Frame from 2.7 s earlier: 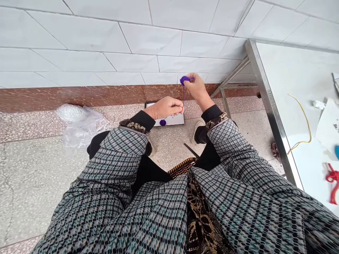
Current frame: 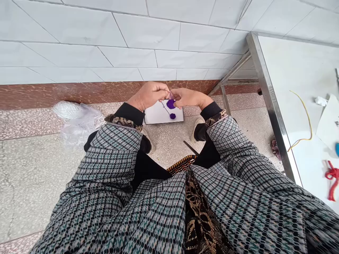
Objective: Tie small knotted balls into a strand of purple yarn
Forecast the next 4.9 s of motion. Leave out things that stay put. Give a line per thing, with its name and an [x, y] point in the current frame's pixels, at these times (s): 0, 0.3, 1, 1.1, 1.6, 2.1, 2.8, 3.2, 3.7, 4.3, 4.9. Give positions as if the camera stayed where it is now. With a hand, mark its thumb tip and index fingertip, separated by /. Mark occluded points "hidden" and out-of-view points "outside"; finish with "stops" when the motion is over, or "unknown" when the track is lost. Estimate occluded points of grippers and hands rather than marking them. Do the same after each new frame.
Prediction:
larger purple yarn ball: [171, 104] [189, 63] [174, 80] [174, 81] [174, 89] [177, 78] [171, 98] [170, 100] [192, 62] [219, 48] [173, 79]
left hand: [166, 96]/[165, 100] [169, 97]/[168, 101] [174, 107]/[174, 110] [171, 102]/[171, 105] [169, 99]/[170, 103] [174, 106]/[173, 110] [162, 91]/[163, 95] [169, 98]/[167, 102] [172, 92]/[172, 95] [168, 82]/[163, 88] [172, 85]/[173, 73]
right hand: [171, 104]/[170, 96] [185, 65]/[187, 63] [172, 82]/[173, 78] [170, 100]/[169, 94] [171, 93]/[173, 87] [173, 83]/[177, 79] [171, 98]/[171, 90] [170, 101]/[169, 93] [186, 58]/[188, 64] [208, 42]/[206, 48] [168, 82]/[175, 75]

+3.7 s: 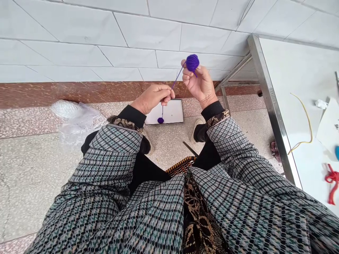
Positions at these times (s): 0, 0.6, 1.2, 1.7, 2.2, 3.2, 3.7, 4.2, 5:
larger purple yarn ball: [192, 63] [220, 50] [174, 80] [180, 69] [174, 72] [200, 52] [236, 39] [216, 46] [175, 100]
left hand: [172, 93]/[172, 96] [168, 83]/[163, 89] [172, 86]/[173, 73] [176, 100]/[175, 104] [172, 100]/[171, 103] [172, 95]/[167, 100] [164, 84]/[156, 90] unknown
right hand: [187, 60]/[189, 65] [209, 44]/[207, 49] [169, 83]/[175, 76] [175, 73]/[178, 70] [171, 78]/[174, 72] [194, 51]/[195, 56] [235, 39]/[233, 41] [215, 50]/[218, 48] [176, 102]/[173, 93]

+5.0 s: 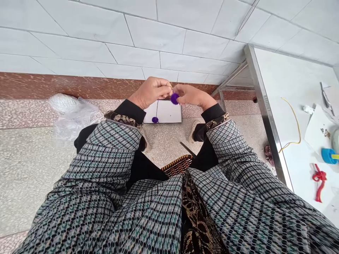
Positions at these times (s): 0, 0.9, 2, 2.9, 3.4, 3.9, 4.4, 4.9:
larger purple yarn ball: [175, 99] [199, 89] [174, 83] [183, 85] [184, 78] [186, 69] [181, 73] [177, 83]
left hand: [172, 91]/[170, 96] [174, 90]/[168, 87] [176, 94]/[179, 76] [180, 94]/[179, 99] [177, 93]/[174, 101] [173, 93]/[175, 99] [172, 98]/[173, 103] [172, 98]/[172, 103]
right hand: [176, 101]/[173, 92] [202, 90]/[188, 81] [172, 82]/[175, 78] [182, 85]/[183, 80] unknown

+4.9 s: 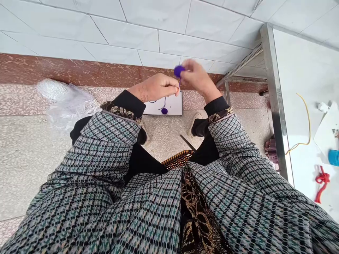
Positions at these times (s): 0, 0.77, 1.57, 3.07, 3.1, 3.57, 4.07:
larger purple yarn ball: [179, 71] [237, 29] [179, 62] [157, 116] stops
left hand: [172, 89]/[173, 95] [168, 75]/[170, 79] [165, 71]/[170, 63] [178, 78]/[171, 85] [177, 78]/[171, 85] [155, 102]/[153, 103] [116, 109]/[117, 110]
right hand: [177, 75]/[182, 66] [235, 28]/[229, 25] [181, 68]/[185, 56] [181, 90]/[178, 86] [181, 90]/[178, 86] [174, 104]/[174, 101] [172, 122]/[170, 121]

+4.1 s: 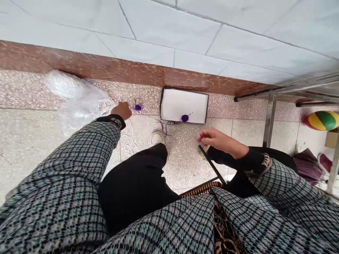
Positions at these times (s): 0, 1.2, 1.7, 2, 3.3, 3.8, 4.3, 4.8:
larger purple yarn ball: [138, 107] [217, 96] [324, 85] outside [236, 85] [227, 87] [212, 97] [215, 119]
left hand: [133, 109]/[133, 109] [233, 111]/[237, 104] [233, 115]/[221, 113] [170, 93]/[164, 97] [245, 110]/[223, 121] [239, 115]/[241, 96] [221, 117]/[224, 105] [211, 122]/[209, 122]
right hand: [201, 143]/[199, 142] [247, 118]/[247, 109] outside outside [239, 96]/[246, 87] [234, 93]/[238, 94] [218, 109]/[227, 102] [222, 142]/[218, 129]

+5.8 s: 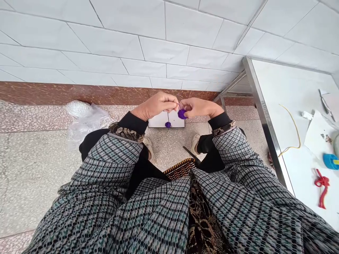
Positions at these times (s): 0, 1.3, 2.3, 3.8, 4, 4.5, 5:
larger purple yarn ball: [182, 114] [191, 81] [181, 95] [266, 61] [209, 75] [295, 61] [279, 59]
left hand: [177, 108]/[175, 112] [183, 105]/[185, 110] [179, 111]/[177, 116] [146, 112]/[144, 113] [192, 92]/[195, 78] [156, 123]/[149, 128] [143, 112]/[138, 115]
right hand: [182, 116]/[180, 111] [188, 80]/[191, 81] [178, 95]/[182, 91] [267, 53]/[257, 57] [208, 75]/[203, 72] [292, 65]/[307, 54] [287, 55]/[284, 54]

